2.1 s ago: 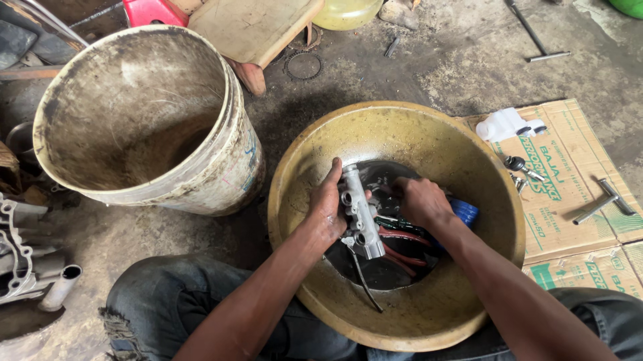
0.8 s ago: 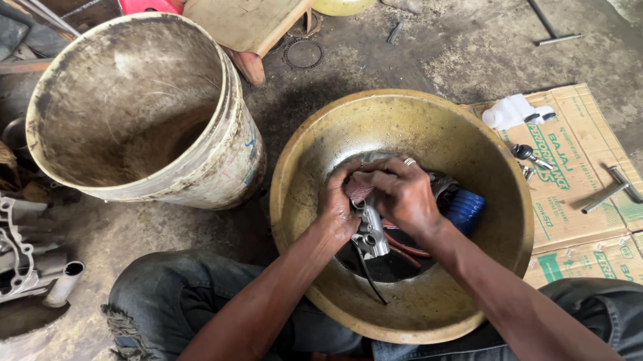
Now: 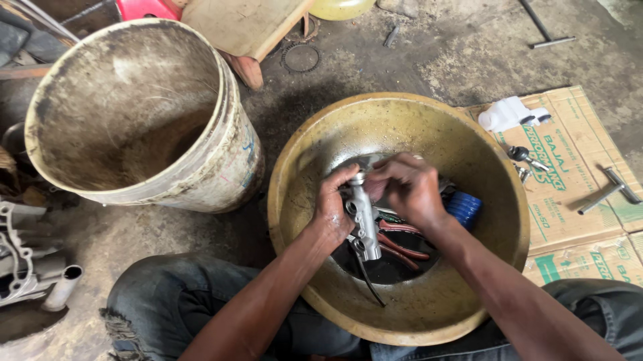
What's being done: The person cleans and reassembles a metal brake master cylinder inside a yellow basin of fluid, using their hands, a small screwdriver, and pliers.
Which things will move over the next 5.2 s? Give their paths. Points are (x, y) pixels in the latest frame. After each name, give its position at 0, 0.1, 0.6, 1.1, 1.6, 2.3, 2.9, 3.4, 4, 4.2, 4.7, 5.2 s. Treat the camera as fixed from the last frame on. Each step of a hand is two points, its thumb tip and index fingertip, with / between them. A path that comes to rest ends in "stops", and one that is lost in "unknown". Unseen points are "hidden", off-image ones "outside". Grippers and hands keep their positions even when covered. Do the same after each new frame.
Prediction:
left hand: (353, 167)/(363, 167) (354, 167)/(363, 169) (348, 160)/(370, 169) (349, 171)/(362, 184) (350, 169)/(367, 181) (354, 172)/(359, 184) (347, 170)/(368, 181) (345, 166)/(366, 173) (349, 169)/(367, 181) (348, 170)/(365, 182) (347, 171)/(364, 182) (344, 172)/(358, 181)
right hand: (387, 178)/(372, 175) (388, 176)/(374, 173) (386, 185)/(368, 175) (388, 183)/(367, 178) (382, 185)/(365, 179) (384, 183)/(366, 181) (386, 187)/(364, 180) (387, 186)/(361, 175) (387, 183)/(364, 178) (390, 181)/(362, 179) (392, 186)/(364, 179) (386, 188)/(361, 183)

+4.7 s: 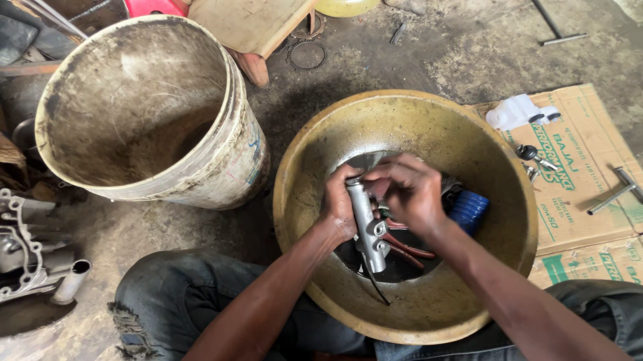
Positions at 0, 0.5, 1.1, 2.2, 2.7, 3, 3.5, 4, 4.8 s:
silver metal brake master cylinder: (367, 225) (365, 220) (363, 220) (358, 220) (361, 226) (364, 226) (367, 230) (362, 217) (356, 209)
maroon and blue sandpaper piece: (378, 188) (374, 191) (359, 207) (386, 171) (372, 185) (372, 188) (363, 196) (383, 177) (394, 172)
left hand: (350, 169)/(367, 180) (347, 171)/(361, 179) (351, 168)/(359, 179) (357, 174)/(370, 175) (347, 166)/(375, 179) (347, 170)/(373, 179) (350, 166)/(370, 175) (348, 161)/(361, 175) (349, 157)/(357, 165)
right hand: (395, 184)/(368, 177) (389, 186)/(364, 181) (389, 182)/(363, 185) (403, 182)/(392, 170) (389, 184)/(362, 171) (388, 186)/(361, 178) (384, 191)/(359, 180) (405, 177)/(382, 165) (387, 172)/(383, 162)

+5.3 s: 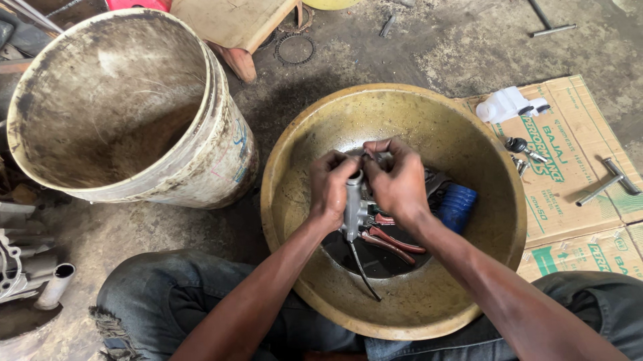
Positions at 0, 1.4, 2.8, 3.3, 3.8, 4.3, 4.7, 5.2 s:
silver metal brake master cylinder: (353, 207) (351, 217) (349, 204) (344, 202) (339, 204) stops
maroon and blue sandpaper piece: (370, 160) (367, 186) (384, 196) (375, 213) (370, 216) (377, 177) (373, 176) (368, 171)
left hand: (357, 160)/(356, 167) (349, 147)/(356, 191) (340, 214)/(344, 198) (346, 215)/(346, 203) (354, 218)/(352, 207) (346, 207)/(348, 198) (348, 209)/(347, 197) (351, 211)/(345, 203)
right hand: (367, 161)/(369, 152) (368, 203)/(366, 188) (400, 197)/(371, 190) (386, 203)/(364, 206) (382, 206)/(364, 205) (382, 186)/(385, 178) (377, 187)/(373, 176) (375, 183)/(373, 172)

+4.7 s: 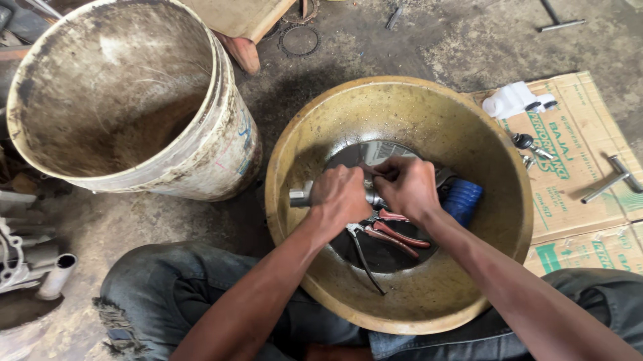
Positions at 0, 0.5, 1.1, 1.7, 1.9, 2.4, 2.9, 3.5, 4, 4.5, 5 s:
silver metal brake master cylinder: (337, 195) (337, 196) (346, 159) (356, 167) (356, 177) (362, 189) (361, 188) (358, 170) (350, 200) (349, 195) (339, 178)
maroon and blue sandpaper piece: (376, 170) (371, 165) (405, 160) (389, 158) (375, 166) (374, 174) (368, 174) (399, 177) (397, 171) (358, 181) (360, 179)
left hand: (351, 203)/(349, 192) (353, 205)/(347, 198) (346, 179)/(343, 164) (378, 175)/(359, 172) (367, 187)/(354, 174) (353, 204)/(350, 198) (366, 199)/(359, 194) (377, 182)/(380, 167) (342, 135)/(360, 164) (333, 140)/(351, 156) (321, 150)/(335, 151)
right hand: (380, 182)/(376, 170) (379, 178)/(376, 167) (412, 171)/(402, 156) (399, 167)/(391, 157) (379, 168)/(377, 163) (378, 181)/(374, 171) (379, 178)/(373, 166) (404, 193)/(395, 179) (395, 176)/(388, 171) (358, 185)/(360, 182) (360, 185)/(356, 173)

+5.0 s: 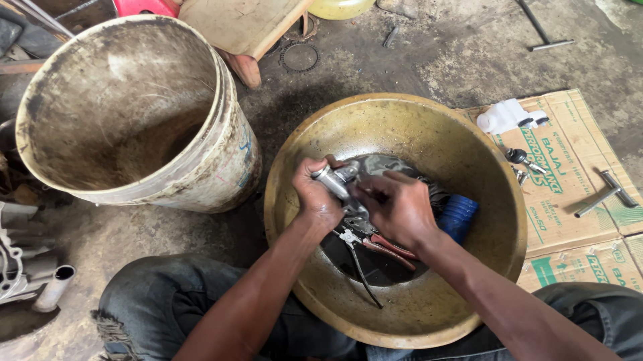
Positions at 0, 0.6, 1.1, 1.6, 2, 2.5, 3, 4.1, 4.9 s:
silver metal brake master cylinder: (338, 188) (352, 186) (361, 187) (363, 186) (367, 197) (359, 195) (360, 196) (360, 172) (358, 169)
maroon and blue sandpaper piece: (359, 190) (390, 167) (399, 178) (388, 162) (398, 171) (376, 169) (378, 175) (350, 184) (355, 182)
left hand: (321, 161)/(334, 161) (317, 162)/(330, 156) (336, 177)/(347, 154) (388, 193)/(375, 183) (378, 179)/(377, 175) (361, 162)/(363, 160) (363, 161)/(371, 166) (352, 162)/(353, 156) (352, 158)/(351, 153)
right hand: (359, 195)/(355, 183) (391, 174)/(386, 153) (400, 175)/(399, 155) (386, 179)/(388, 147) (386, 163)/(388, 163) (406, 146)/(387, 166) (388, 166)/(387, 148) (373, 197)/(352, 188) (369, 201)/(356, 185)

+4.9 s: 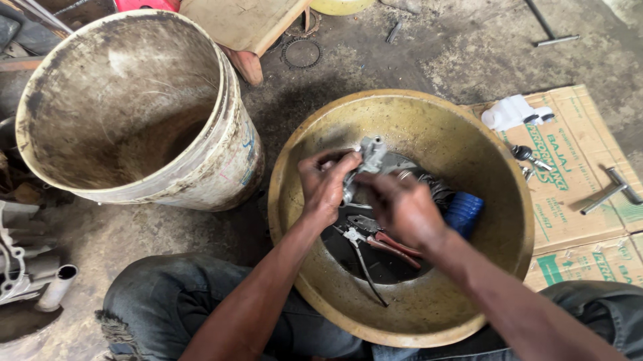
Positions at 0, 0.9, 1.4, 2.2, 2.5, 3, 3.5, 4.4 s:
silver metal brake master cylinder: (362, 168) (360, 170) (359, 172) (360, 167) (354, 173) (355, 176) (361, 170) (343, 170)
maroon and blue sandpaper piece: (359, 182) (368, 173) (368, 171) (351, 185) (362, 170) (365, 174) (356, 187) (351, 192)
left hand: (355, 157)/(354, 152) (353, 156)/(355, 153) (355, 158)/(356, 154) (348, 157)/(350, 152) (338, 154)/(343, 156) (344, 156)/(349, 159) (355, 162)/(356, 158) (347, 152)/(360, 159)
right hand: (374, 200)/(360, 184) (393, 199)/(351, 179) (390, 197)/(355, 176) (384, 201)/(352, 182) (387, 193)/(351, 178) (378, 198)/(354, 175) (386, 201)/(355, 186) (378, 208)/(349, 183)

